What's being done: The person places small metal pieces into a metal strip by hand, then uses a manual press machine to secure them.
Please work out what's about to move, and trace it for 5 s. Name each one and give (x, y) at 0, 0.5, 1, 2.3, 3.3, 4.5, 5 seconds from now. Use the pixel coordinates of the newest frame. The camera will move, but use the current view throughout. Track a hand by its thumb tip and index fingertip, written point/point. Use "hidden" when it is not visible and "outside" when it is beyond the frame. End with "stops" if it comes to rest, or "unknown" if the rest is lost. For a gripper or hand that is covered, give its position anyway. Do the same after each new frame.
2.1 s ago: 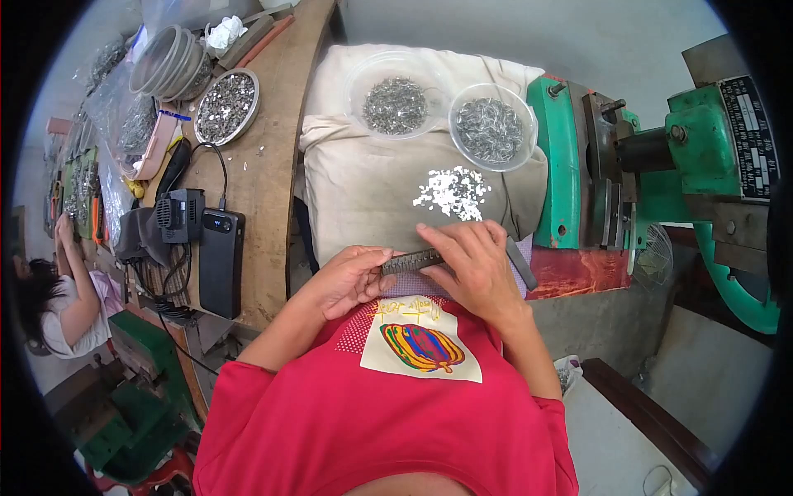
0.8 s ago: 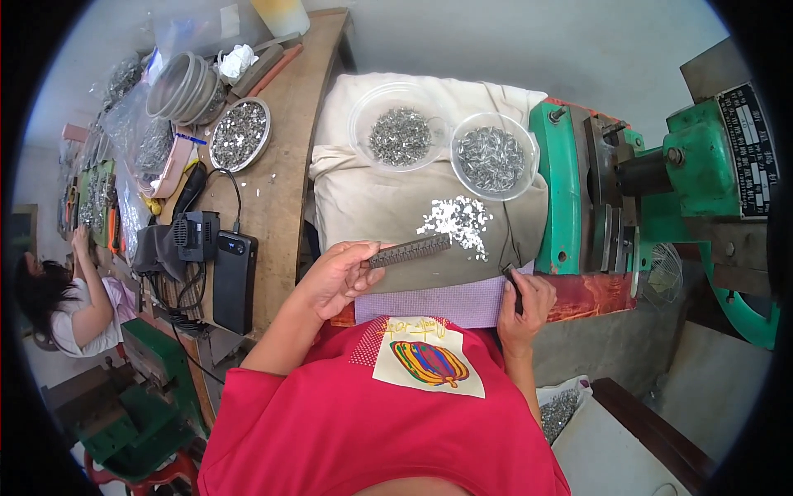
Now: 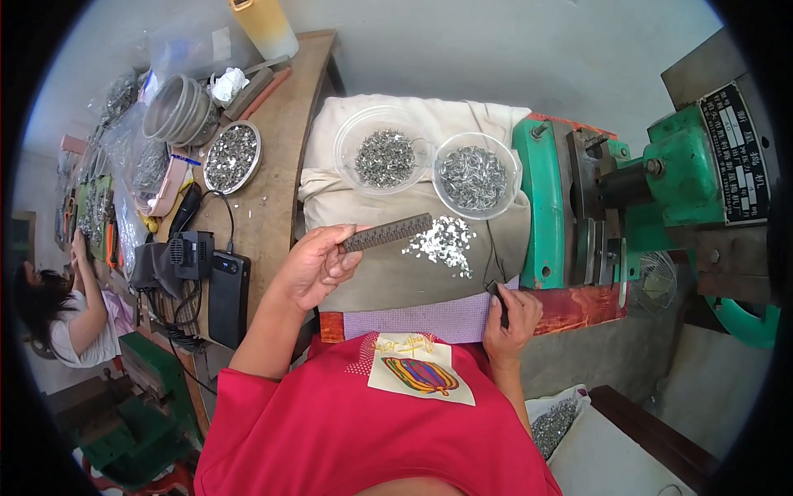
slotted dark metal strip: (388, 232) (410, 293) (412, 298) (405, 294) (404, 288) (376, 210) (365, 139)
left hand: (347, 226)/(374, 230) (381, 276)/(399, 289) (384, 283)/(400, 295) (378, 281)/(396, 291) (375, 278)/(394, 287) (336, 209)/(360, 211) (342, 154)/(350, 143)

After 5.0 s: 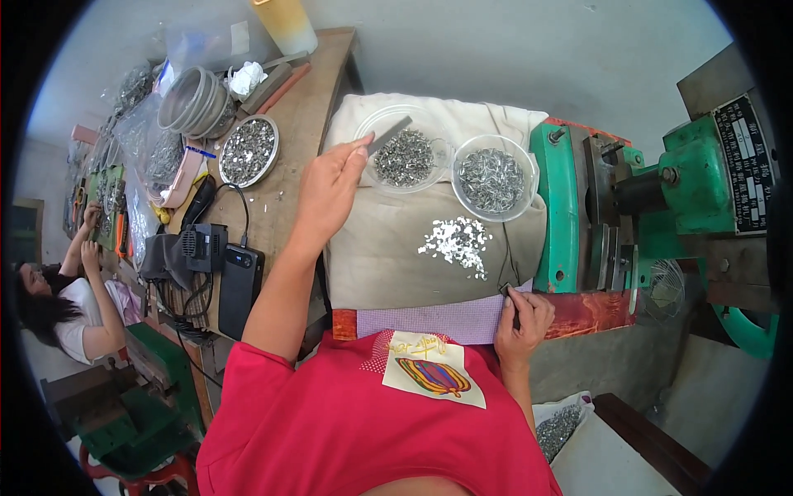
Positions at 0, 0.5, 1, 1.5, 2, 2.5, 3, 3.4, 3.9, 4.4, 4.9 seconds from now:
slotted dark metal strip: (385, 136) (422, 294) stops
left hand: (362, 150)/(370, 140) (397, 278)/(414, 287) (383, 265)/(395, 282) (398, 256)/(398, 247) (419, 256)/(415, 246) (409, 258)/(403, 250) (400, 255)/(395, 246) (390, 247)/(386, 244) (396, 234)/(395, 225) (291, 200)/(289, 180) (387, 255)/(390, 233)

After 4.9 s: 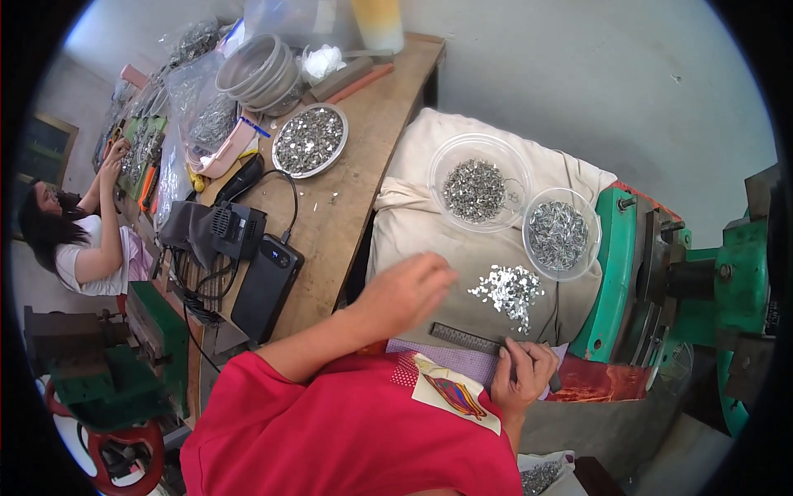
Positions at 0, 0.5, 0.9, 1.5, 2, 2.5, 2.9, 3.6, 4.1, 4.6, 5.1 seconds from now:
slotted dark metal strip: (466, 339) (459, 342) (477, 352) stops
left hand: (435, 288)/(445, 267) (445, 352)/(445, 336) (454, 353)/(454, 340) (326, 228)/(331, 194) (312, 219)/(314, 192) (328, 211)/(332, 188) (321, 203)/(324, 193) (322, 216)/(333, 197) (330, 211)/(331, 206) (313, 198)/(315, 190) (231, 75)/(229, 69)
right hand: (500, 353)/(508, 341) (469, 354)/(478, 341) (498, 336)/(508, 323) (491, 305)/(500, 278) (506, 303)/(511, 285) (507, 304)/(511, 288) stops

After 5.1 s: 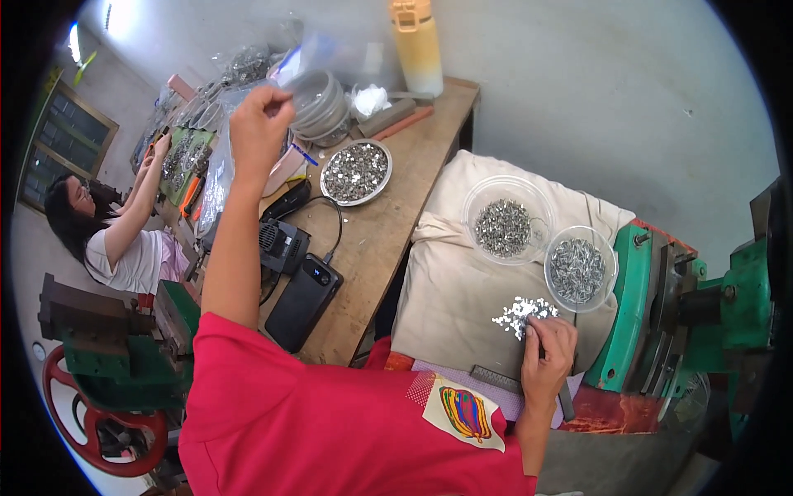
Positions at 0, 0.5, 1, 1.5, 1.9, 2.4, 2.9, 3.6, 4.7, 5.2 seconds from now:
small shiny metal piece: hidden hidden hidden hidden (485, 332) (479, 340) (481, 345) (475, 352) stops
small shiny metal piece: hidden hidden hidden (507, 334) (507, 334) (507, 334) (502, 341) (504, 346) stops
left hand: (286, 104)/(285, 97) (295, 91)/(293, 87) (359, 205)/(374, 189) (469, 330)/(476, 319) (476, 336)/(478, 329) (457, 343)/(471, 337) (456, 347)/(473, 341) (455, 350)/(463, 345) (466, 356)/(469, 345) (465, 351)/(467, 342)
right hand: (532, 331)/(534, 322) (532, 330)/(535, 319) (515, 333)/(523, 315) (517, 366)/(522, 356) (513, 345)/(516, 334) unknown

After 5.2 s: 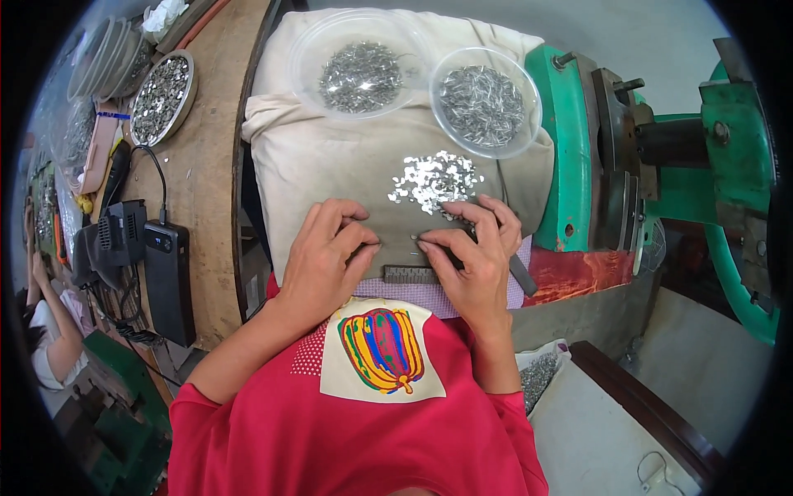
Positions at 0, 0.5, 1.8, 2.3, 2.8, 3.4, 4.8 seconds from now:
small shiny metal piece: hidden hidden (392, 199) (393, 210) (388, 217) hidden (392, 269)
left hand: (368, 251)/(365, 240) (377, 282)/(378, 270) (372, 250)/(373, 223) (377, 230)/(380, 210) (366, 233)/(365, 218) (371, 230)/(380, 217) (387, 282)/(380, 267)
right hand: (428, 246)/(431, 238) (421, 246)/(425, 242) (424, 240)/(420, 215) (448, 241)/(446, 227) (407, 220)/(406, 210) (421, 274)/(427, 268) (427, 280)/(427, 272)

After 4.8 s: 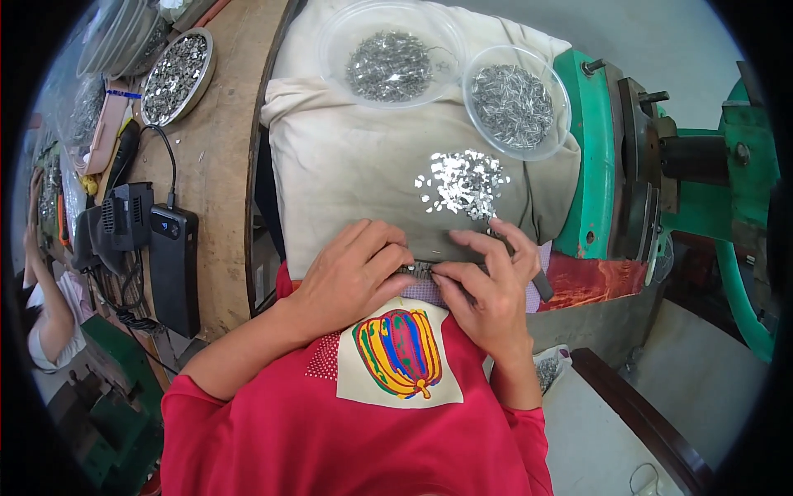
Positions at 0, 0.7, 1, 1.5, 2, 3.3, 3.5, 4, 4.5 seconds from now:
small shiny metal piece: hidden hidden hidden hidden (427, 226) (427, 226) (421, 224) (443, 269) hidden
right hand: (445, 280)/(446, 272) (440, 238)/(443, 232) (434, 275)/(436, 267) (432, 203)/(435, 192) (457, 238)/(459, 230) (446, 250)/(447, 242) (436, 229)/(440, 224) (453, 277)/(458, 270) (427, 201)/(430, 191)

